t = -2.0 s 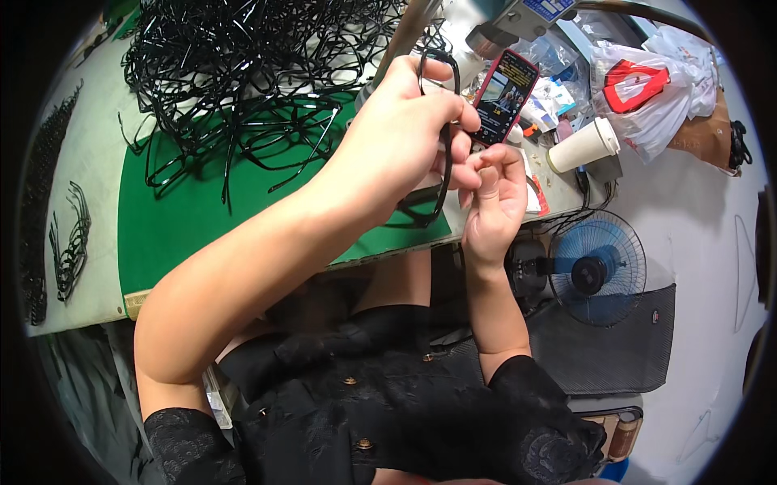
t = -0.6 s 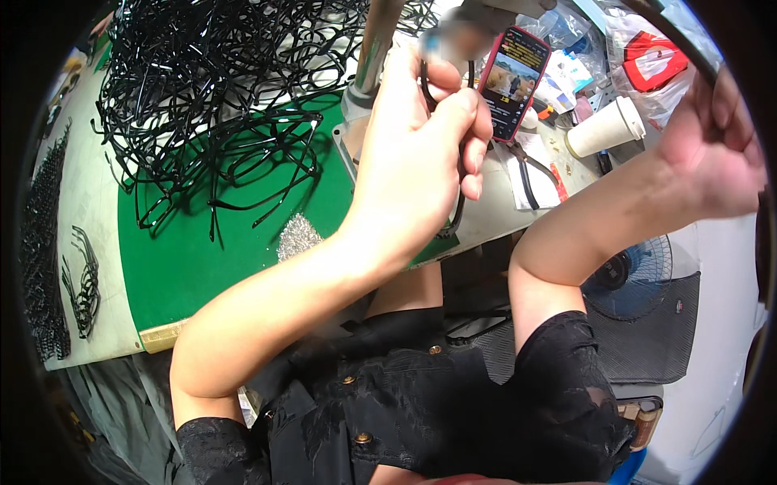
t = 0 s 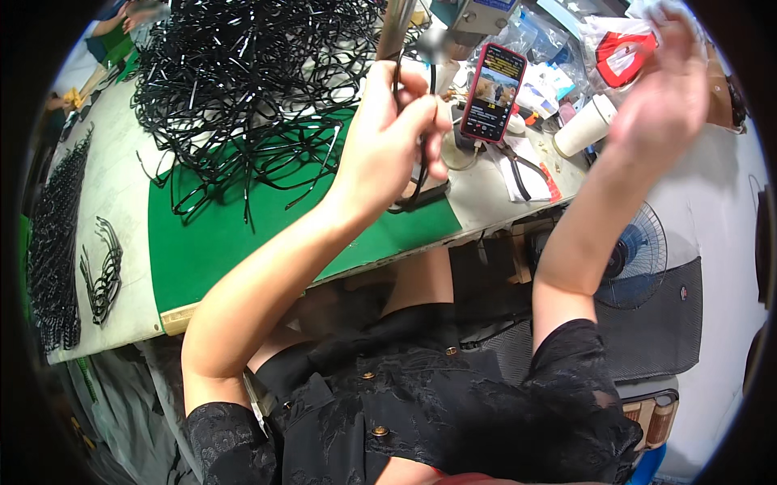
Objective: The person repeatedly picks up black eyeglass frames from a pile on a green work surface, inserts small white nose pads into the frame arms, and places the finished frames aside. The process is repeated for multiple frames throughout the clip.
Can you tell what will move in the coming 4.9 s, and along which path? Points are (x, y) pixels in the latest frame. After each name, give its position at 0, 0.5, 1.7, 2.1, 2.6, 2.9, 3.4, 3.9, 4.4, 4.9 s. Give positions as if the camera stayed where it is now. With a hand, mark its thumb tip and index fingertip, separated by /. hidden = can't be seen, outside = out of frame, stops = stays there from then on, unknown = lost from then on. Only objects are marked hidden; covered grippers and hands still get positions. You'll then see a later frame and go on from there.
black eyeglass frame: (420, 131) (363, 186) (184, 346) (196, 315) (205, 307) (210, 304) (241, 321) (396, 286) (403, 277) (399, 279)
left hand: (432, 101)/(422, 93) (365, 197)/(368, 182) (129, 319)/(151, 315) (198, 311)/(181, 250) (206, 293)/(184, 242) (214, 292)/(196, 241) (252, 311)/(219, 234) (399, 304)/(407, 247) (404, 297)/(410, 244) (402, 299)/(413, 250)
right hand: (654, 34)/(643, 4) (402, 141)/(382, 149) (376, 240)/(369, 238) (374, 242)/(374, 235) (370, 231)/(372, 226) (370, 241)/(370, 232) (365, 233)/(370, 230) (418, 221)/(424, 214) (412, 212)/(419, 206) (414, 208)/(417, 210)

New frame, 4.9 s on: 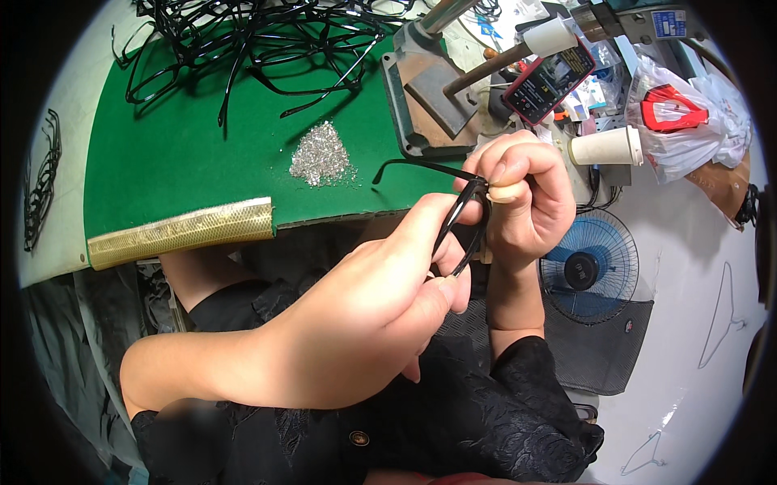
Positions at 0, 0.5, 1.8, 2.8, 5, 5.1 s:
black eyeglass frame: (447, 255) (447, 261) (439, 261) (521, 85) (560, 99) (563, 101)
left hand: (453, 285)/(468, 220) (456, 290)/(474, 226) (476, 271)/(485, 200) (562, 51)/(539, 34) (586, 71)/(573, 67) (587, 71)/(574, 66)
right hand: (501, 172)/(490, 173) (501, 186)/(497, 183) (493, 270)/(491, 148) (554, 169)/(521, 134) (753, 208)/(728, 195) (757, 205)/(737, 194)

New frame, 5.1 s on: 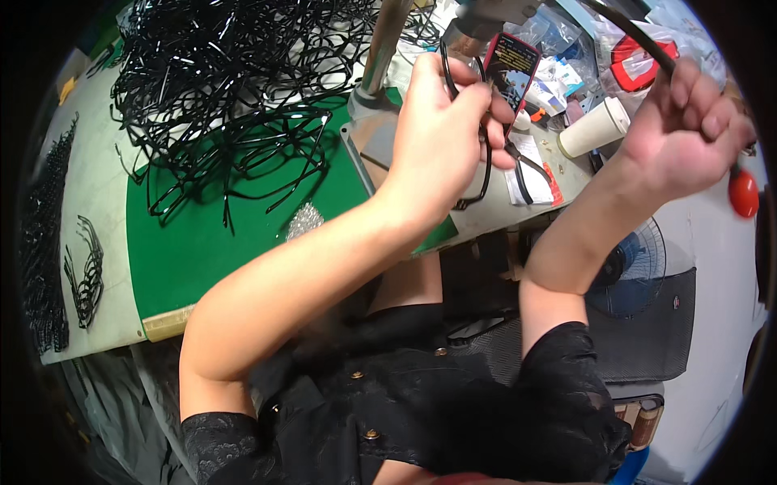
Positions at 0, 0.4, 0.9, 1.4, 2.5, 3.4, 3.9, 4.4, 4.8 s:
black eyeglass frame: (476, 125) (408, 137) (122, 324) (95, 311) (92, 325) hidden hidden hidden hidden
black eyeglass frame: (178, 192) (178, 192) (178, 192) (178, 192) (178, 192) (178, 192) (158, 239) (136, 235) (147, 306)
small stack of black eyeglass frames: (85, 276) (85, 276) (85, 276) (85, 276) (84, 286) (72, 231) (75, 245) stops
left hand: (489, 82)/(476, 83) (423, 164)/(417, 143) (148, 340)/(141, 314) (82, 321)/(77, 327) (88, 331)/(82, 330) (69, 233)/(70, 195) (140, 244)/(147, 231) (104, 213)/(120, 194) (104, 286)/(130, 223)

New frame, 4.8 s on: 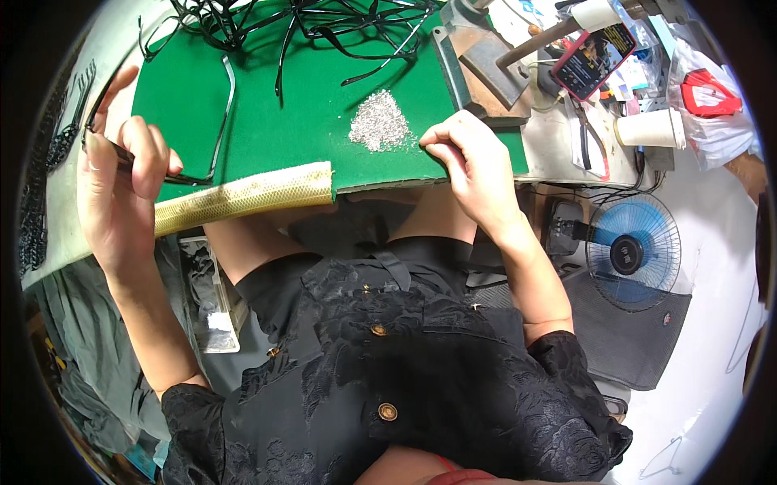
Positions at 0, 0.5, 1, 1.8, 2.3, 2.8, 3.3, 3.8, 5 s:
black eyeglass frame: (143, 167) (161, 191) (423, 235) (476, 244) (476, 246) (469, 250) (490, 235) (594, 64) (605, 74)
left hand: (85, 138)/(148, 68) (182, 178)/(174, 144) (447, 255)/(458, 165) (489, 265)/(504, 207) (491, 265)/(507, 207) (492, 263)/(506, 205) (522, 245)/(533, 192) (617, 30)/(593, 8) (626, 45)/(612, 37)
right hand: (435, 144)/(435, 138) (423, 149)/(433, 144) (487, 136)/(490, 143) (535, 178)/(529, 164) (535, 178)/(536, 174) (542, 179)/(530, 168) (554, 159)/(565, 143) (593, 122)/(586, 117) unknown

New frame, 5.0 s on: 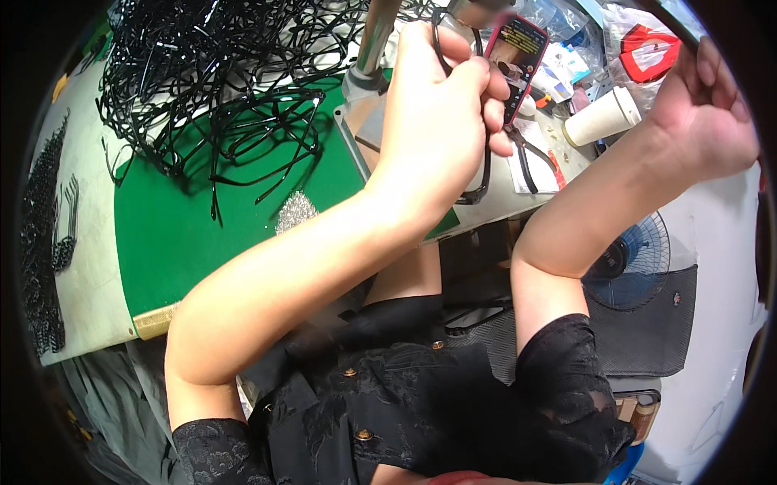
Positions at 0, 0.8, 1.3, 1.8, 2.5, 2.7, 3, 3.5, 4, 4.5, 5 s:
black eyeglass frame: (476, 109) (414, 140) (330, 218) (115, 335) (148, 339) (164, 334) (182, 366) (425, 294) (425, 314) (436, 306) (423, 321)
left hand: (490, 61)/(473, 60) (421, 161)/(418, 135) (293, 251)/(304, 197) (73, 298)/(55, 280) (150, 334)/(139, 290) (162, 326)/(139, 252) (193, 365)/(155, 266) (421, 324)/(432, 245) (436, 340)/(444, 256) (433, 333)/(433, 258) (431, 352)/(453, 278)

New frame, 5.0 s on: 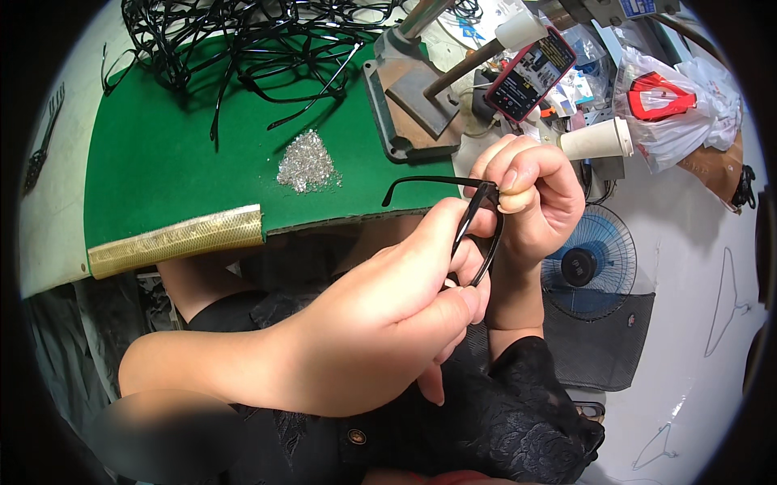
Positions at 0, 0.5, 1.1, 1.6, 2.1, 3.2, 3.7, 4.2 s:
black eyeglass frame: (461, 273) (456, 270) (449, 241) (456, 230) (457, 229) (532, 87) (537, 98) (532, 92)
left hand: (480, 301)/(490, 235) (478, 295)/(488, 235) (493, 250)/(493, 197) (498, 233)/(497, 182) (500, 232)/(499, 181) (552, 51)/(547, 54) (555, 58)/(549, 58) (553, 69)/(542, 64)
right hand: (509, 184)/(505, 181) (505, 176)/(503, 173) (510, 160)/(509, 141) (500, 189)/(504, 124) (502, 178)/(506, 123) (563, 131)/(543, 125) unknown

